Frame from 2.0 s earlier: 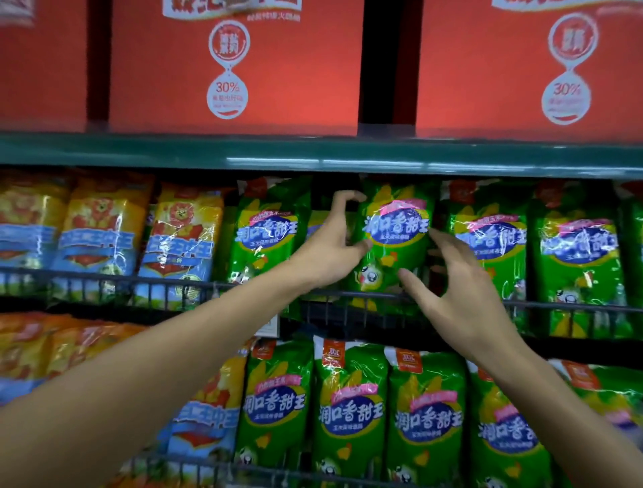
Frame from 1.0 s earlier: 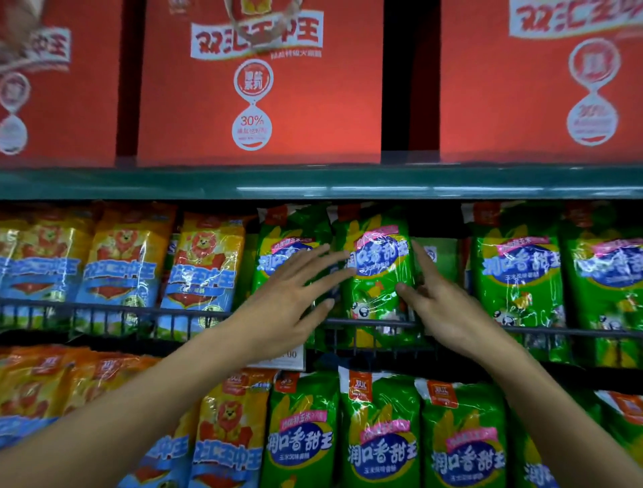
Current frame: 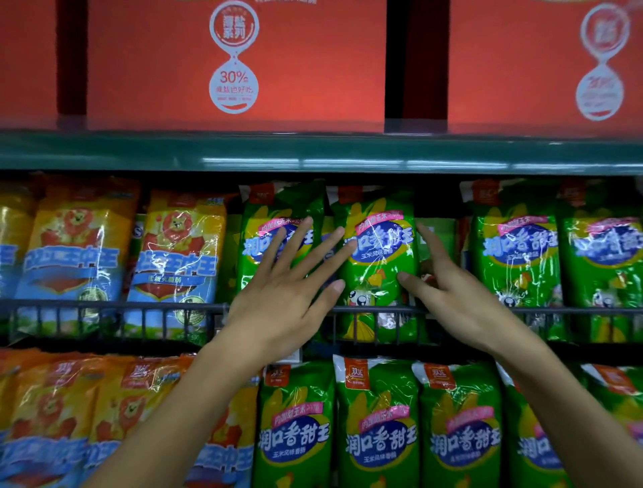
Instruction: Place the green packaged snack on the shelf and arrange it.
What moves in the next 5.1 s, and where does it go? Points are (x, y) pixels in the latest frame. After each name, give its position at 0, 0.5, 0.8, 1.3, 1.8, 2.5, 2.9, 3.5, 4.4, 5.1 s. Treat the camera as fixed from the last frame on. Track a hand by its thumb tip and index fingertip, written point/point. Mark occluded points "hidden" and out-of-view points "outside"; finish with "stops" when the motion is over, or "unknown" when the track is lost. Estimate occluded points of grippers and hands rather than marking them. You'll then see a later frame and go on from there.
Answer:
green corn sausage pack: (519, 262) (519, 262) (519, 262) (520, 260) (489, 248) (481, 261) (480, 262) (477, 261) stops
green corn sausage pack: (605, 262) (605, 262) (605, 262) (605, 262) (605, 262) (605, 262) (605, 262) (605, 262) (599, 263) (560, 258)
left hand: (340, 281)/(352, 236) (350, 283)/(350, 228) (355, 287)/(362, 237) (487, 270)/(463, 236) (477, 239)/(449, 206) (437, 281)/(464, 234) (449, 279)/(457, 239) (447, 281)/(461, 240) (596, 275)/(574, 249) (559, 256)/(520, 221)
right hand: (399, 272)/(419, 213) (400, 260)/(407, 206) (412, 277)/(411, 229) (547, 289)/(575, 242) (532, 283)/(545, 233) (515, 272)/(548, 215) (517, 272)/(549, 216) (516, 270)/(532, 217) outside (629, 275)/(632, 227)

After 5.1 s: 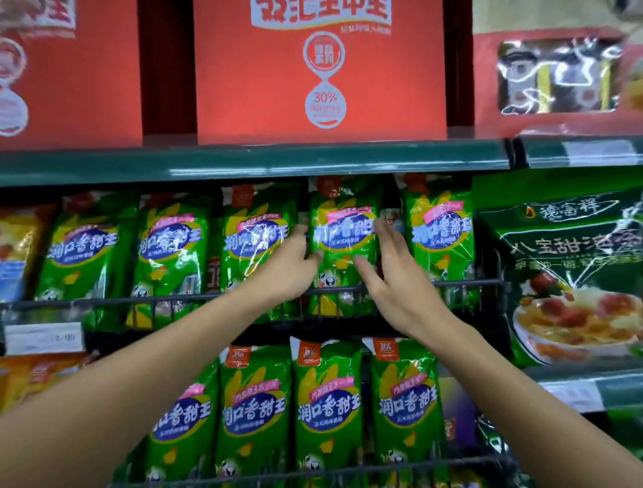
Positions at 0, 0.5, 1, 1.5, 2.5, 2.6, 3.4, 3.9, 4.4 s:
green corn sausage pack: (442, 244) (442, 244) (442, 244) (442, 244) (436, 245) (433, 242) (424, 244) stops
left hand: (323, 245)/(307, 217) (297, 267)/(314, 231) (302, 271)/(318, 233) (302, 274)/(319, 234) (433, 247)/(398, 213) (431, 244)/(392, 207) (411, 266)/(431, 223) (420, 267)/(435, 226) (428, 250)/(434, 202)
right hand: (353, 258)/(374, 217) (359, 255)/(378, 209) (358, 260)/(372, 218) (358, 258)/(371, 215) (462, 253)/(477, 218) (459, 252)/(475, 219) (446, 255)/(458, 212) (451, 244)/(463, 208) (426, 237)/(442, 208)

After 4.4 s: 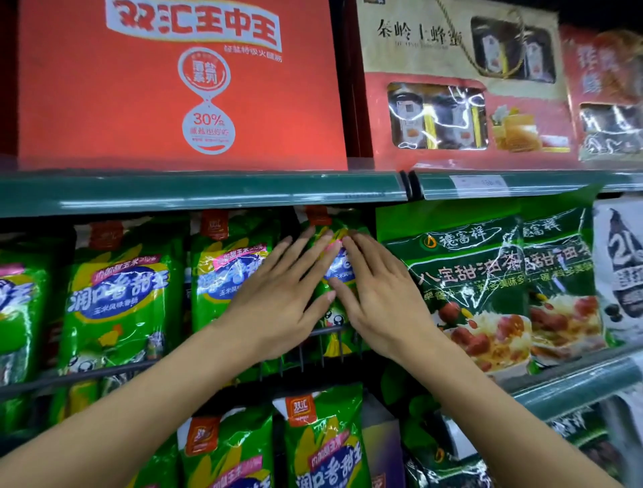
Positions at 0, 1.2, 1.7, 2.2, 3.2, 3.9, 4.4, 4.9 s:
green corn sausage pack: (327, 455) (327, 455) (327, 455) (327, 468) (353, 461) stops
green corn sausage pack: (229, 463) (229, 463) (229, 463) (229, 463) (229, 463) (229, 463) (229, 463) outside
left hand: (335, 290)/(339, 236) (326, 355)/(328, 308) outside/(332, 469) outside/(295, 478) outside outside outside outside
right hand: (334, 274)/(350, 241) (381, 381)/(390, 331) outside/(374, 441) outside/(374, 464) outside/(396, 448) outside/(394, 450) outside outside

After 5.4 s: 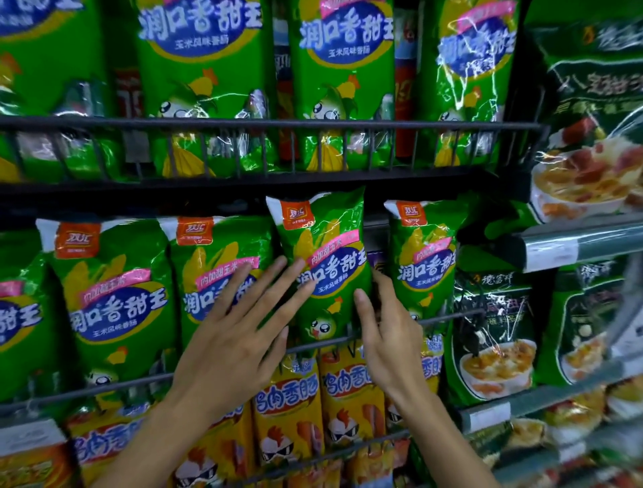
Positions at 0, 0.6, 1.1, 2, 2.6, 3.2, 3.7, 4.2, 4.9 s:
green corn sausage pack: (327, 267) (337, 275) stops
green corn sausage pack: (221, 287) (221, 287) (221, 287) (229, 289) (238, 290) (238, 285) (239, 289) (244, 292) (244, 292)
left hand: (286, 327)/(303, 277) (283, 333)/(309, 285) (295, 340)/(309, 291) (183, 341)/(194, 287) (190, 352)/(207, 299) (189, 353)/(202, 295) (190, 357)/(204, 299) (65, 370)/(82, 312) (72, 369)/(78, 309)
right hand: (359, 292)/(368, 268) (354, 313)/(383, 262) (340, 337)/(368, 275) (228, 326)/(273, 269) (245, 328)/(284, 272) (222, 322)/(245, 267) (216, 350)/(244, 282) (113, 372)/(160, 287) (114, 372)/(166, 291)

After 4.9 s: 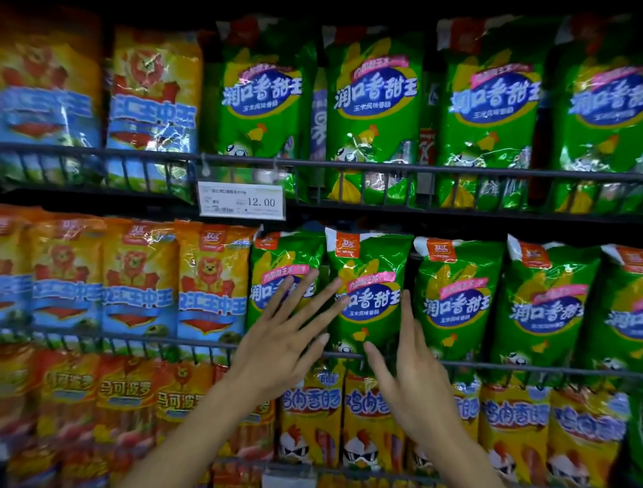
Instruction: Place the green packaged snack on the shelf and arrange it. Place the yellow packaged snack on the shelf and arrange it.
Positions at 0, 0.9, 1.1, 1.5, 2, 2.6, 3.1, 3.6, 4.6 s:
left hand: (329, 334)/(343, 291) (238, 319)/(256, 282) (238, 323)/(258, 283) (240, 325)/(263, 285) (242, 322)/(263, 285) (162, 312)/(181, 276) (167, 317)/(183, 273) (168, 316)/(184, 274) (88, 311)/(103, 267)
right hand: (369, 344)/(413, 290) (262, 322)/(321, 274) (269, 323)/(320, 275) (271, 323)/(315, 277) (273, 334)/(302, 289) (197, 332)/(219, 286) (199, 314)/(220, 274) (208, 324)/(223, 278) (123, 318)/(164, 286)

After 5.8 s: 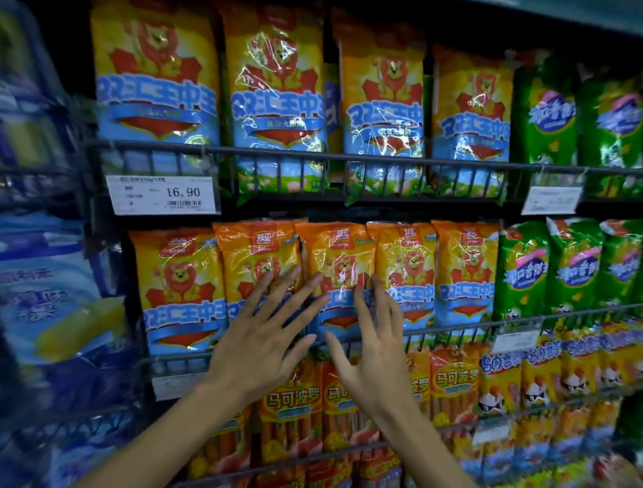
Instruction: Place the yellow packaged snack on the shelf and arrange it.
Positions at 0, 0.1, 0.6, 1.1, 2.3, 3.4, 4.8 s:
yellow and blue lion sausage pack: (256, 282) (256, 282) (256, 282) (256, 282) (270, 294) (267, 295) (269, 286)
left hand: (314, 336)/(322, 288) (314, 336)/(318, 290) (324, 297)/(329, 255) (329, 270)/(319, 234) (282, 276)/(275, 230) (238, 287)/(230, 243) (183, 414)/(183, 364)
right hand: (326, 332)/(356, 284) (334, 334)/(350, 286) (336, 279)/(348, 238) (337, 265)/(348, 240) (288, 272)/(292, 231) (293, 275)/(308, 238) (298, 401)/(299, 362)

